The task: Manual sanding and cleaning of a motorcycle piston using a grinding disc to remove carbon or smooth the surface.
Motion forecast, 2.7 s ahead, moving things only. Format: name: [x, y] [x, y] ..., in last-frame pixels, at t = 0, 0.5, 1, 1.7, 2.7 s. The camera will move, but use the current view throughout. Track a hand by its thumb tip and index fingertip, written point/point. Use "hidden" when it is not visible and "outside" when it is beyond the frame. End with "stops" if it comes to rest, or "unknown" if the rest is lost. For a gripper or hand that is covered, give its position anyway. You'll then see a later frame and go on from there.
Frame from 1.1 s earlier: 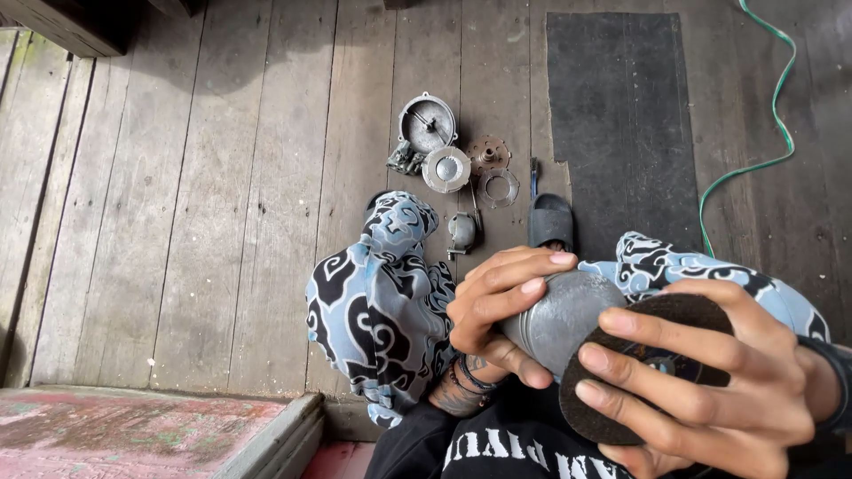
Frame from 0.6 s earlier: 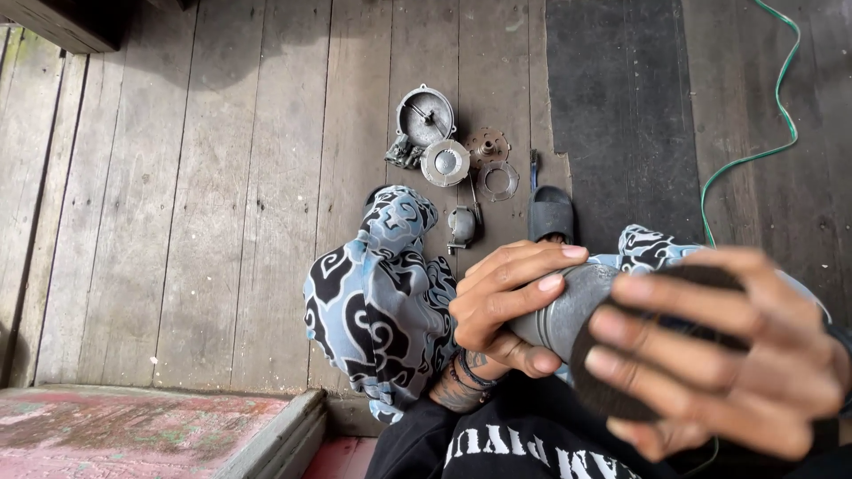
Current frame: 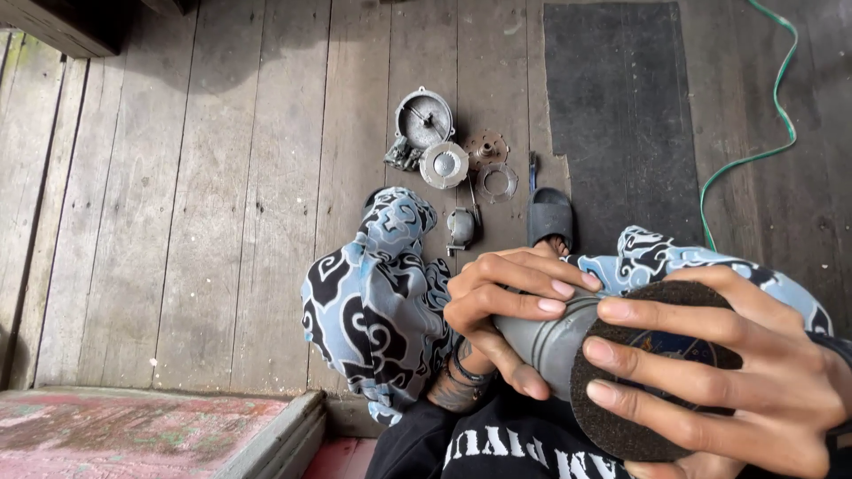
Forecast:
grey metal piston: [554, 335] [555, 324] [562, 255] [556, 288] [554, 303]
black grinding disc: [660, 370] [651, 360] [717, 271] [674, 305] [682, 324]
left hand: [548, 400]/[552, 309] [559, 392]/[561, 295] [532, 313]/[575, 206] [546, 352]/[559, 242] [550, 358]/[561, 247]
right hand: [632, 443]/[603, 370] [629, 438]/[595, 371] [700, 358]/[658, 275] [651, 408]/[614, 337] [652, 416]/[621, 342]

